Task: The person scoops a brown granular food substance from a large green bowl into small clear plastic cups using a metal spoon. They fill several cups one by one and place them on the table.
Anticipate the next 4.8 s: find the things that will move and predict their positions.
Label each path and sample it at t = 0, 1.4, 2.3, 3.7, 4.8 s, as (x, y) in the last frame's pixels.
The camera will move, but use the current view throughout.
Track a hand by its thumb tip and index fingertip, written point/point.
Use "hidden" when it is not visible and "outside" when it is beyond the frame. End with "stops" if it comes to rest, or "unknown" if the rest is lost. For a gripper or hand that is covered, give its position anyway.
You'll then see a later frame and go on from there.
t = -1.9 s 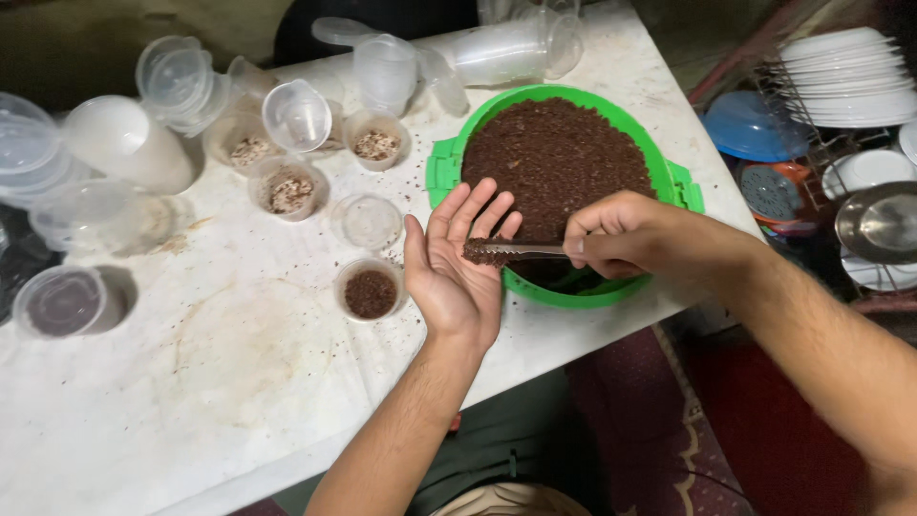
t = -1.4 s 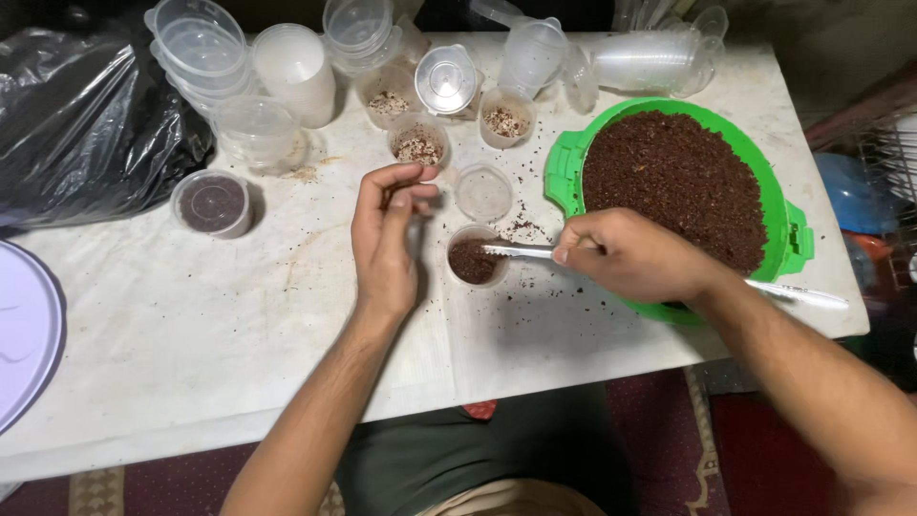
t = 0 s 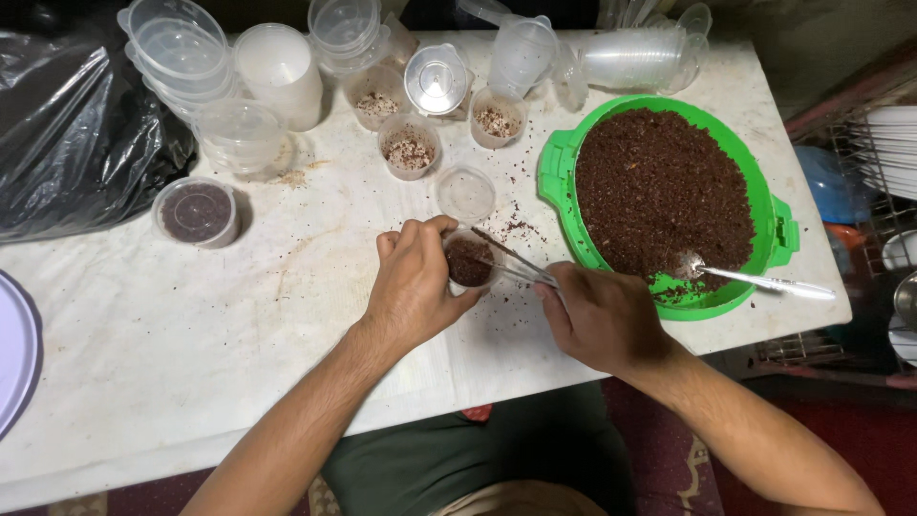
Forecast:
metal tongs: (524, 268) (540, 231) (523, 255) (541, 255) (533, 246)
right hand: (543, 293)/(553, 277) (534, 230)/(538, 224) (515, 252)/(520, 245) (516, 253)/(520, 247) (521, 246)/(526, 240)

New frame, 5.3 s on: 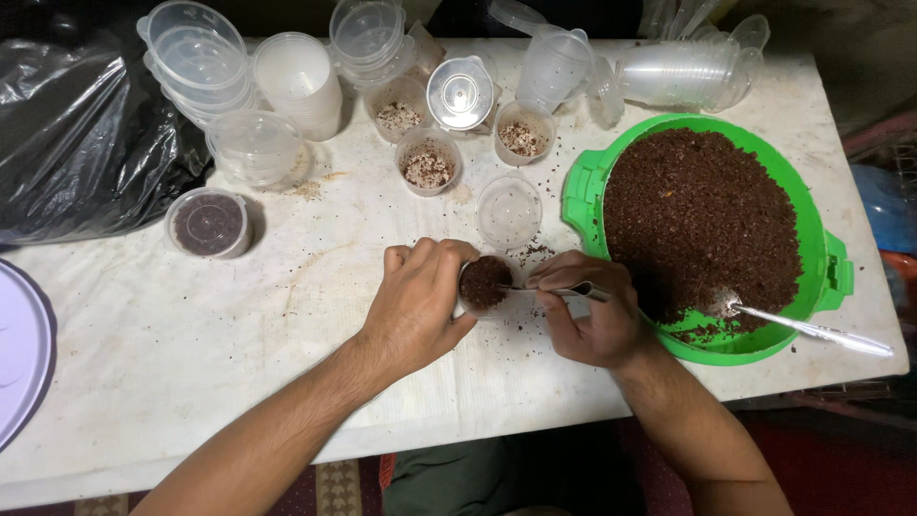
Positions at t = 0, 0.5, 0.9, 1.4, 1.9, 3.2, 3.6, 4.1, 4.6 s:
metal tongs: (553, 290) (549, 290) (545, 292) (534, 285) (559, 272) (562, 295) (549, 287) (563, 243) (557, 250)
right hand: (539, 287)/(543, 283) (543, 288)/(548, 281) (529, 289)/(531, 282) (522, 284)/(526, 275) (551, 272)/(557, 267) (547, 292)/(547, 285) (532, 282)/(529, 278) (570, 242)/(570, 232) (554, 248)/(558, 237)

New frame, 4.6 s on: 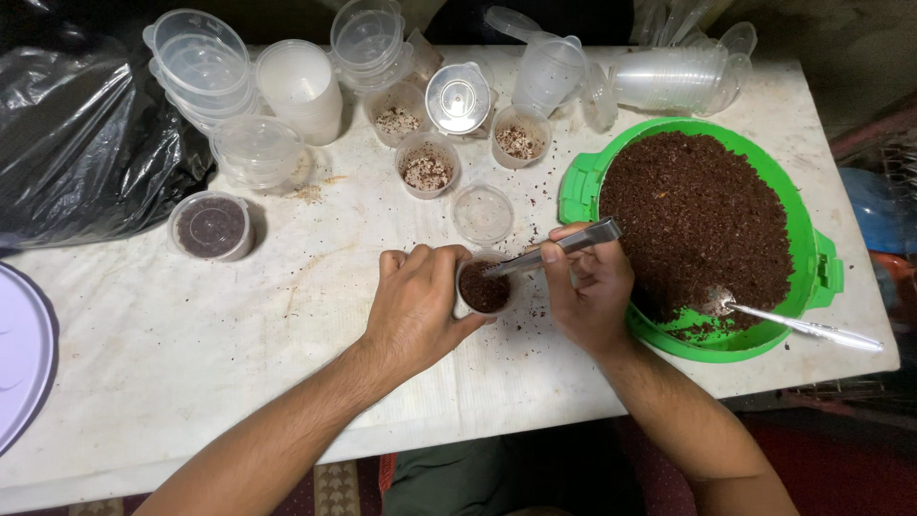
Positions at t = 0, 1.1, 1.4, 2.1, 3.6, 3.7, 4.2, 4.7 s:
metal tongs: (553, 249) (570, 253) (571, 253) (575, 253) stops
left hand: (479, 317)/(463, 260) (471, 310)/(467, 246) (471, 310)/(465, 240) (483, 318)/(462, 230) (483, 318)/(469, 234) (475, 308)/(473, 240) (473, 303)/(471, 238) (470, 308)/(468, 226)
right hand: (550, 248)/(554, 238) (575, 250)/(581, 246) (579, 249)/(585, 244) (580, 248)/(586, 242) stops

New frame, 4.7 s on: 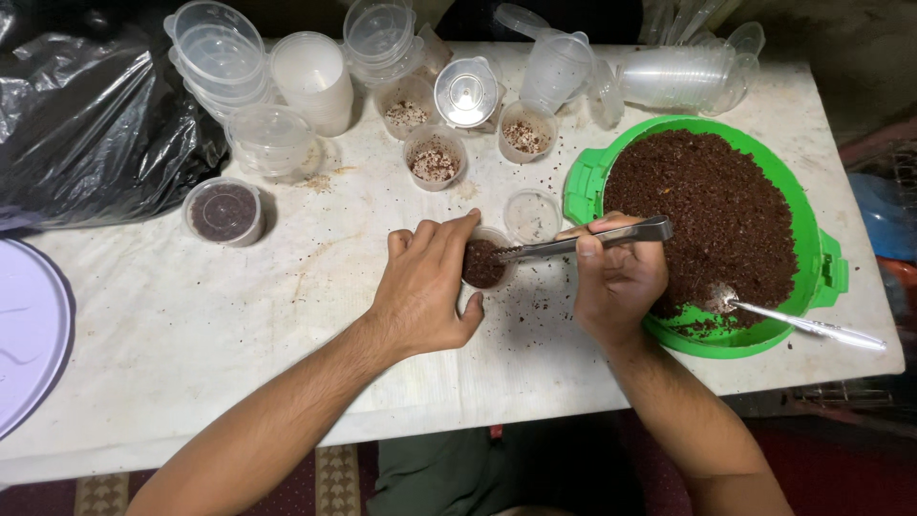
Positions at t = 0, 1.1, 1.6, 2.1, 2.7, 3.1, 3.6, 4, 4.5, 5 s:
metal tongs: (583, 242) (589, 243) (588, 244) (571, 252) (553, 265) (548, 270) (542, 276) (556, 270) (559, 268) (562, 266)
left hand: (474, 298)/(475, 217) (483, 295)/(478, 224) (494, 291)/(478, 227) (491, 304)/(476, 226) (485, 298)/(476, 221) (486, 301)/(477, 221) (485, 302)/(477, 224) (486, 297)/(476, 226) (489, 306)/(484, 229) (490, 296)/(483, 228)
right hand: (589, 236)/(595, 232) (594, 235)/(602, 231) (590, 239)/(599, 234) (567, 247)/(573, 246) (546, 263)/(549, 261) (537, 267)/(542, 265) (528, 274)/(532, 271) (550, 268)/(554, 265) (554, 264)/(560, 260) (558, 262)/(564, 258)

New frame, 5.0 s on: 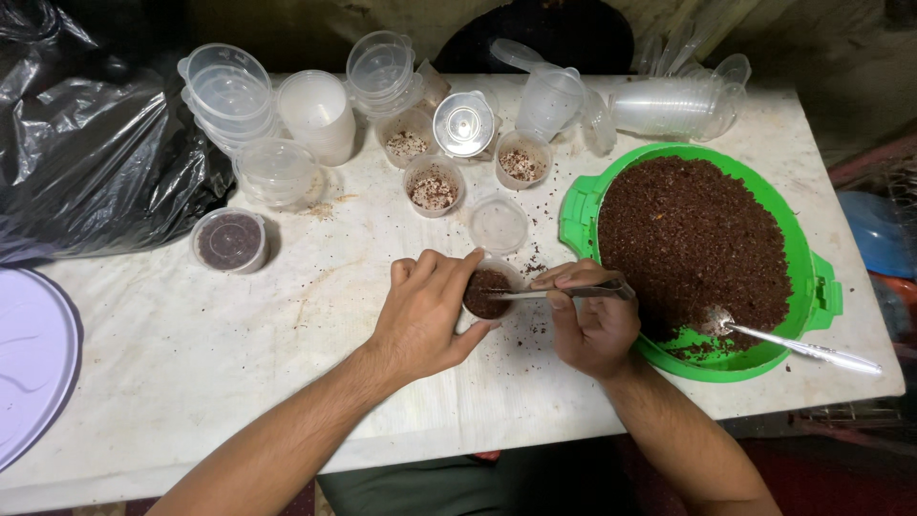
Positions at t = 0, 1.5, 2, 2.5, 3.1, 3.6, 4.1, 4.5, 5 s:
left hand: (487, 322)/(480, 255) (490, 335)/(480, 254) (491, 331)/(483, 265) (490, 341)/(486, 265) (497, 323)/(482, 258) (487, 333)/(480, 268) (495, 320)/(475, 258) (488, 329)/(479, 265) (491, 327)/(479, 264)
right hand: (553, 289)/(559, 286) (560, 288)/(567, 283) (558, 286)/(566, 282) (558, 287)/(566, 281) (561, 286)/(568, 282) (560, 285)/(567, 281) (563, 286)/(569, 280) (542, 287)/(549, 284) (534, 287)/(540, 284)

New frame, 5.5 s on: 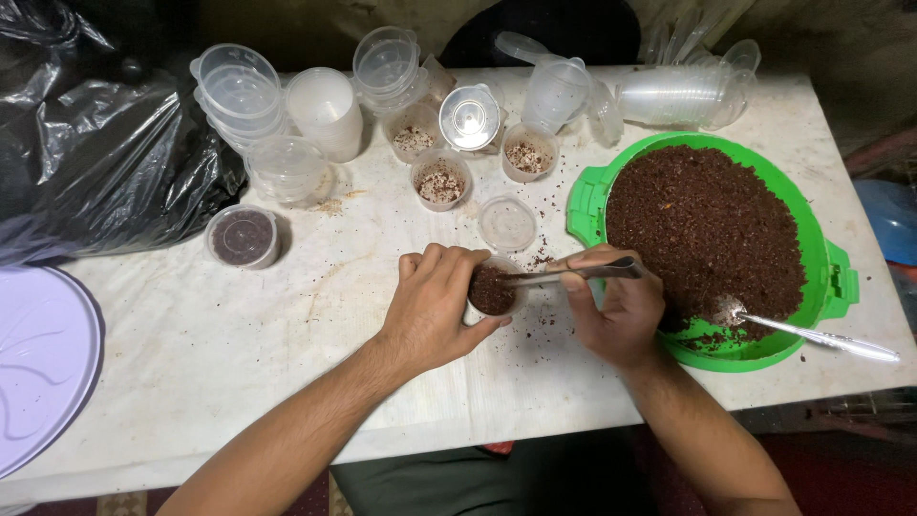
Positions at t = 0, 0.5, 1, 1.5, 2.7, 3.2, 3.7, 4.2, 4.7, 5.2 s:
metal tongs: (570, 274) (560, 314) (544, 309) (622, 304) (716, 312) (737, 336) (714, 325) (699, 316) (707, 310) (727, 309)
left hand: (496, 320)/(486, 257) (494, 318)/(486, 257) (493, 320)/(485, 256) (518, 338)/(492, 243) (648, 300)/(655, 303) (635, 299)/(650, 302) (626, 298)/(647, 305) (623, 298)/(645, 305) (628, 289)/(652, 299) (647, 243)/(665, 226)
right hand: (565, 273)/(568, 267) (572, 337)/(581, 318) (571, 334)/(560, 311) (648, 344)/(650, 311) (756, 349)/(740, 328) (770, 360)/(767, 357) (741, 345)/(736, 327) (721, 334)/(716, 321) (740, 319)/(718, 320) (767, 328)/(743, 328)

